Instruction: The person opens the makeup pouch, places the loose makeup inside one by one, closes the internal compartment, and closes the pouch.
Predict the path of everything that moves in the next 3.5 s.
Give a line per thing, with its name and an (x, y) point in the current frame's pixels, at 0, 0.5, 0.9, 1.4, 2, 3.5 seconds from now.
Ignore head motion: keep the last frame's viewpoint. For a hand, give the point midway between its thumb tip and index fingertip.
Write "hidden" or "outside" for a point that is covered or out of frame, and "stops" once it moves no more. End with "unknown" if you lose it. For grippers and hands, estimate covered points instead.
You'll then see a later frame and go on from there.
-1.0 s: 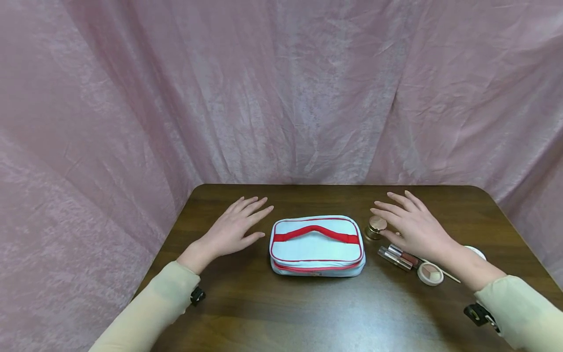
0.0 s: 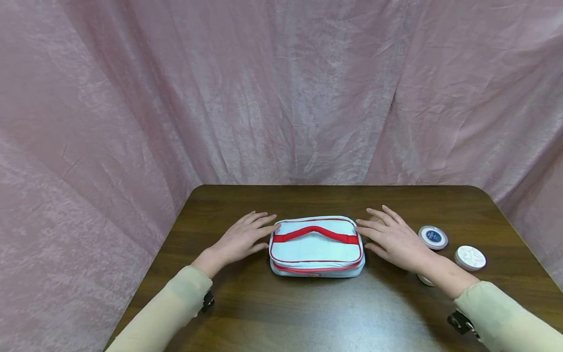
light blue makeup pouch with red lining: (317, 247) (316, 248) (317, 247) (317, 246) (317, 245) (317, 232)
left hand: (271, 236) (272, 238) (272, 238) (272, 235) (271, 225) (274, 204)
right hand: (357, 236) (355, 238) (355, 238) (355, 235) (355, 224) (355, 204)

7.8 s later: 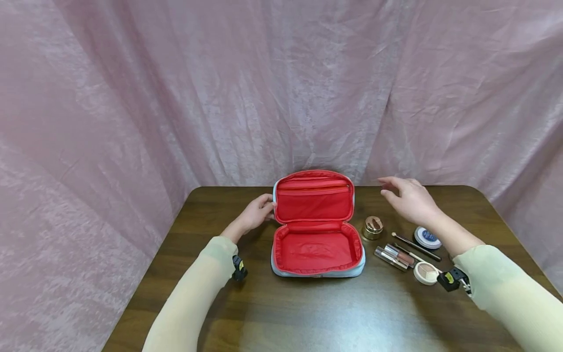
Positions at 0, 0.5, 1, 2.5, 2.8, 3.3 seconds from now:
black-handled makeup brush: (416, 246) (416, 246) (417, 247) (413, 234) (406, 222) (379, 205)
right hand: (376, 185) (397, 218) (400, 238) (396, 225) (391, 209) (370, 190)

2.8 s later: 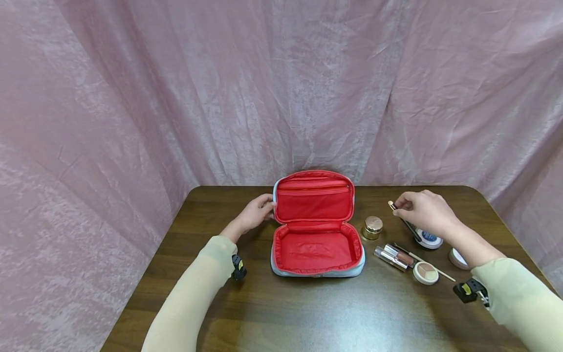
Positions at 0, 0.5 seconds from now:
black-handled makeup brush: (406, 222) (379, 205)
right hand: (390, 209) (370, 190)

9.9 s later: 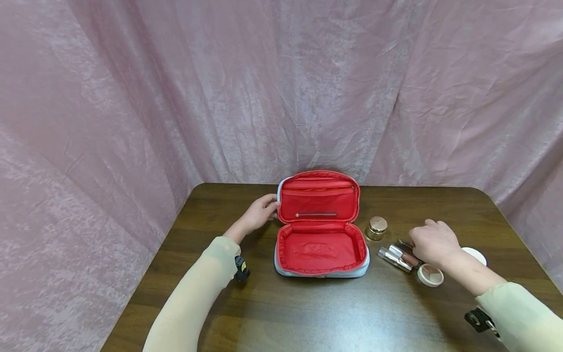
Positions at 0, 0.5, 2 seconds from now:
cream-handled makeup brush: (427, 258) (421, 231) (346, 173)
right hand: (412, 249) (408, 220) (343, 166)

